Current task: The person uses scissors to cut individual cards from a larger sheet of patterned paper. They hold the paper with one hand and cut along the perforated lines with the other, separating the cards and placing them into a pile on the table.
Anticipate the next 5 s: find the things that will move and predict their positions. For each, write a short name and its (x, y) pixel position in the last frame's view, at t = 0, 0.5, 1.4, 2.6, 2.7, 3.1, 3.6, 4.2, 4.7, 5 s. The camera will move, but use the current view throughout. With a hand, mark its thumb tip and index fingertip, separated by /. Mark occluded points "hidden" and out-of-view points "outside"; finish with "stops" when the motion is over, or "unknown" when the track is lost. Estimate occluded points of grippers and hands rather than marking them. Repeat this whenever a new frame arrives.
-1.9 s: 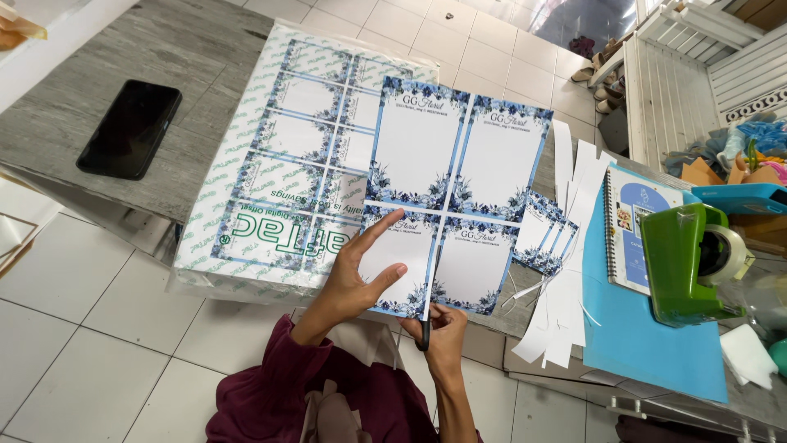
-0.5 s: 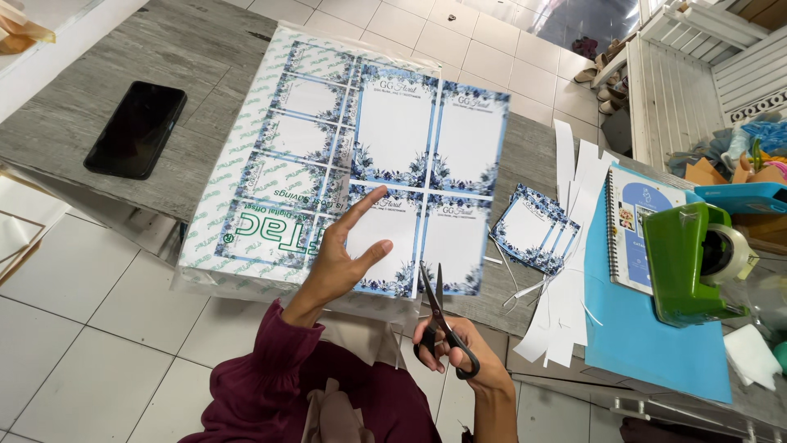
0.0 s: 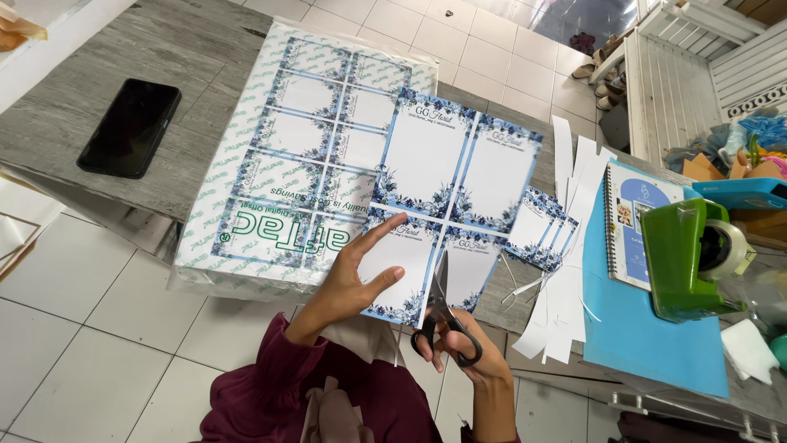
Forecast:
black-handled scissors: (440, 313) (435, 317) (432, 319) (433, 312) (433, 312) (436, 304) (437, 304) (442, 296) (443, 292) (445, 288)
blue floral card sheet: (448, 212) (453, 216) (450, 217) (450, 225) (450, 226) (449, 232) (449, 235) (451, 241) stops
left hand: (404, 269)/(404, 214) (409, 277)/(409, 222) (406, 276)/(405, 224) (407, 285)/(407, 230) (406, 285)/(406, 232) (406, 292)/(407, 238) (407, 295)/(409, 241) (409, 304)/(411, 248) stops
right hand: (448, 335)/(423, 332) (404, 320)/(409, 307) (404, 307)/(402, 292) (412, 292)/(414, 291) (413, 291)/(412, 287) (413, 290)/(414, 285) (414, 291)/(413, 283) (414, 288)/(417, 273) (414, 281)/(415, 270) (421, 276)/(418, 270)

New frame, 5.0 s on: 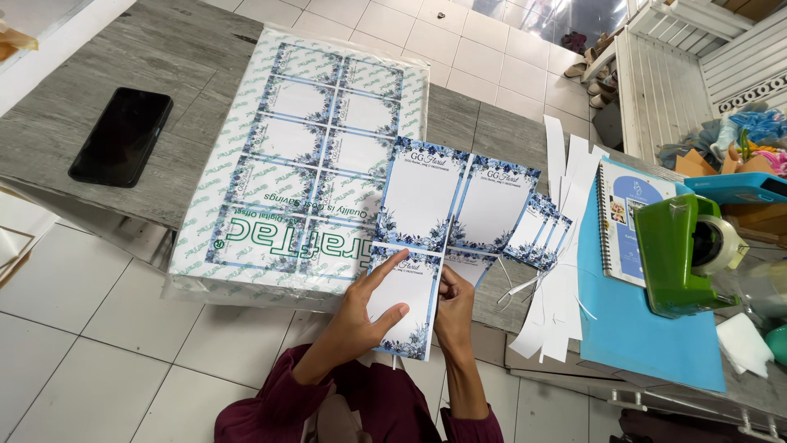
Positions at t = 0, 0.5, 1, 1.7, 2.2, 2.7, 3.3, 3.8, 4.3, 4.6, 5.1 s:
black-handled scissors: (441, 289) (443, 280) (445, 273) (451, 255) (451, 248) (449, 241) (465, 232) (509, 308) (497, 313) (533, 328) (560, 323)
blue floral card sheet: (445, 244) (443, 246) (441, 246) (433, 250) (424, 249) (415, 248) (388, 246) (364, 218) (347, 171) stops
blue floral card piece: hidden hidden hidden hidden hidden hidden (451, 250) (451, 250) (451, 250) (473, 245) (421, 254)
left hand: (408, 305)/(408, 251) (408, 306)/(408, 252) (407, 303)/(408, 250) (409, 306)/(409, 254) (409, 305)/(410, 255) (403, 304)/(405, 253) (393, 297)/(387, 248) (382, 266)/(359, 219) (431, 326)/(433, 289) (438, 303)/(439, 270) (428, 305)/(442, 269)
right hand: (418, 278)/(414, 272) (419, 272)/(416, 264) (423, 264)/(418, 257) (426, 252)/(426, 248) (427, 246)/(426, 244) (425, 241)/(429, 245) (438, 238)/(448, 241) (478, 309)/(505, 311) (470, 313)/(483, 318) (500, 307)/(517, 310) (515, 306)/(533, 303)

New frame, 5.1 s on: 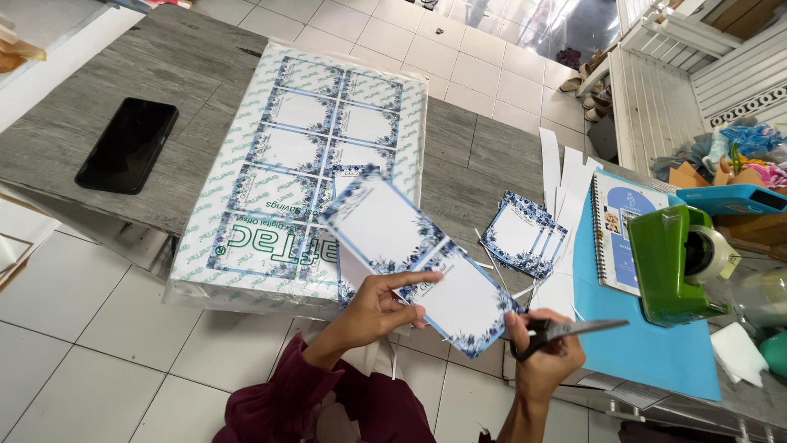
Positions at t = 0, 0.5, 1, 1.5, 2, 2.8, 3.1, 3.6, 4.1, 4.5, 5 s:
black-handled scissors: (556, 331) (477, 316) (519, 300) (493, 320) (418, 315) (421, 309) (420, 308) (423, 307) stops
blue floral card piece: (421, 262) (359, 241) (394, 248) (421, 231) (437, 243) (438, 242) (439, 240) (440, 243) (443, 246) (442, 248) (441, 253)
left hand: (426, 312)/(440, 277) (389, 278)/(379, 239) (413, 288)/(409, 249) (404, 268)/(393, 239) (417, 280)/(408, 251) (423, 281)/(413, 250) (424, 278)/(415, 248) (424, 280)/(418, 249) (424, 282)/(420, 253) (424, 287)/(419, 257) (428, 292)/(422, 259)
right hand: (512, 314)/(530, 311) (447, 321)/(456, 298) (481, 286)/(498, 284) (488, 337)/(478, 304) (387, 327)/(403, 319) (393, 309)/(398, 296) (394, 307)/(402, 308) (397, 303)/(413, 311) (403, 297)/(424, 316) (401, 301)/(432, 321) (410, 300)/(435, 319)

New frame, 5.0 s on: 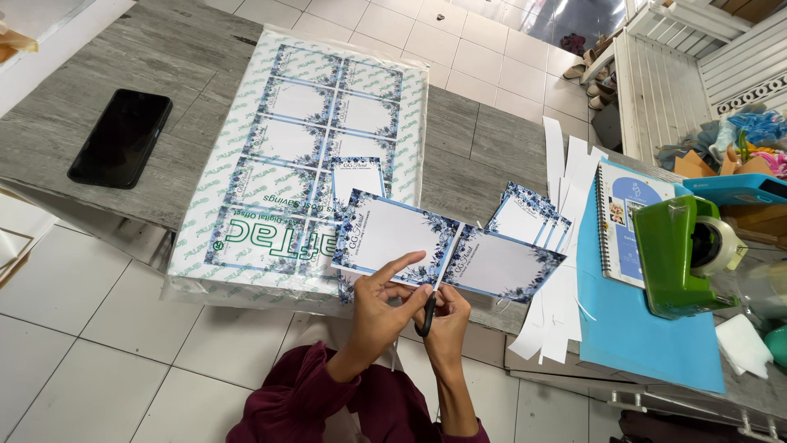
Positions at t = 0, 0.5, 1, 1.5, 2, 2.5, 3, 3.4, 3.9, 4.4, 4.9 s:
black-handled scissors: (430, 300) (433, 300) (432, 299) (434, 299) (440, 295) (429, 318) (428, 316) (429, 317) (429, 313) stops
blue floral card piece: (443, 247) (440, 251) (438, 251) (435, 251) (380, 227) (396, 237) stops
left hand: (430, 287)/(423, 253) (422, 276)/(425, 250) (424, 281)/(424, 255) (426, 281)/(425, 255) (421, 265)/(413, 233) (430, 286)/(425, 253) (428, 286)/(423, 253) (430, 285)/(425, 251) stops
right hand: (412, 294)/(437, 314) (411, 288)/(424, 309) (414, 285)/(424, 305) (415, 286)/(424, 301) (434, 298)/(411, 280) (405, 344)/(404, 301) (404, 341)/(402, 301) (404, 344)/(402, 301) (404, 334)/(405, 299) (399, 316)/(403, 294) (400, 312)/(401, 293)

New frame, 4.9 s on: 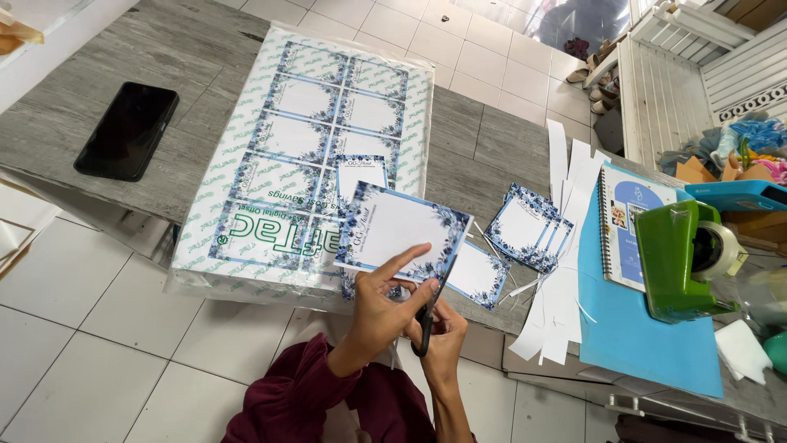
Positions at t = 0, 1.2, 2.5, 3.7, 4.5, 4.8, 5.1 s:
black-handled scissors: (428, 308) (430, 316) (438, 310) (502, 261) (411, 326) stops
blue floral card piece: (402, 235) (406, 248) (410, 251) (407, 234) (399, 224) (400, 233) (401, 234)
left hand: (434, 281)/(427, 244) (436, 294)/(431, 257) (427, 288)/(435, 263) (400, 292)/(398, 248) (410, 279)/(402, 249) (411, 287)/(403, 260) (413, 286)/(405, 261)
right hand: (403, 308)/(404, 290) (416, 301)/(427, 320) (421, 295)/(432, 305) (454, 252)/(477, 247) (396, 359)/(390, 313) (388, 345)/(392, 327) (387, 337)/(397, 328)

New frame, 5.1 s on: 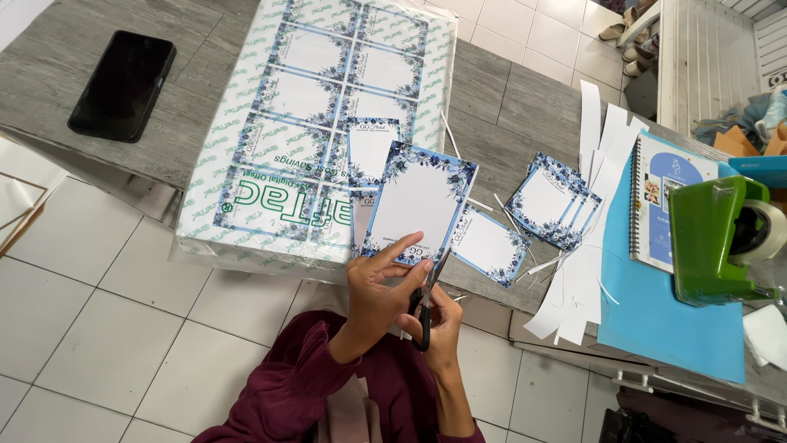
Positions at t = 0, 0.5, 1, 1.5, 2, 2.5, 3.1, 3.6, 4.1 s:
black-handled scissors: (425, 298) (426, 295) (426, 295) (431, 297) (435, 301) (434, 307) stops
blue floral card piece: (418, 207) (420, 204) (420, 208) (424, 219) (431, 223) (431, 229) (433, 234) (434, 239) (432, 242)
left hand: (429, 263)/(422, 236) (432, 262)/(423, 235) (432, 266)/(425, 233) (435, 275)/(430, 242) (423, 265)/(435, 250) (424, 272)/(435, 256) (425, 274)/(434, 257) (427, 280)/(435, 262) (426, 283)/(435, 266)
right hand: (399, 315)/(410, 304) (409, 320)/(411, 305) (412, 318)/(411, 305) (412, 309)/(419, 316) (418, 314)/(419, 294) (410, 297)/(419, 299) (415, 286)/(431, 303) (418, 287)/(428, 294) (420, 298)/(427, 284)

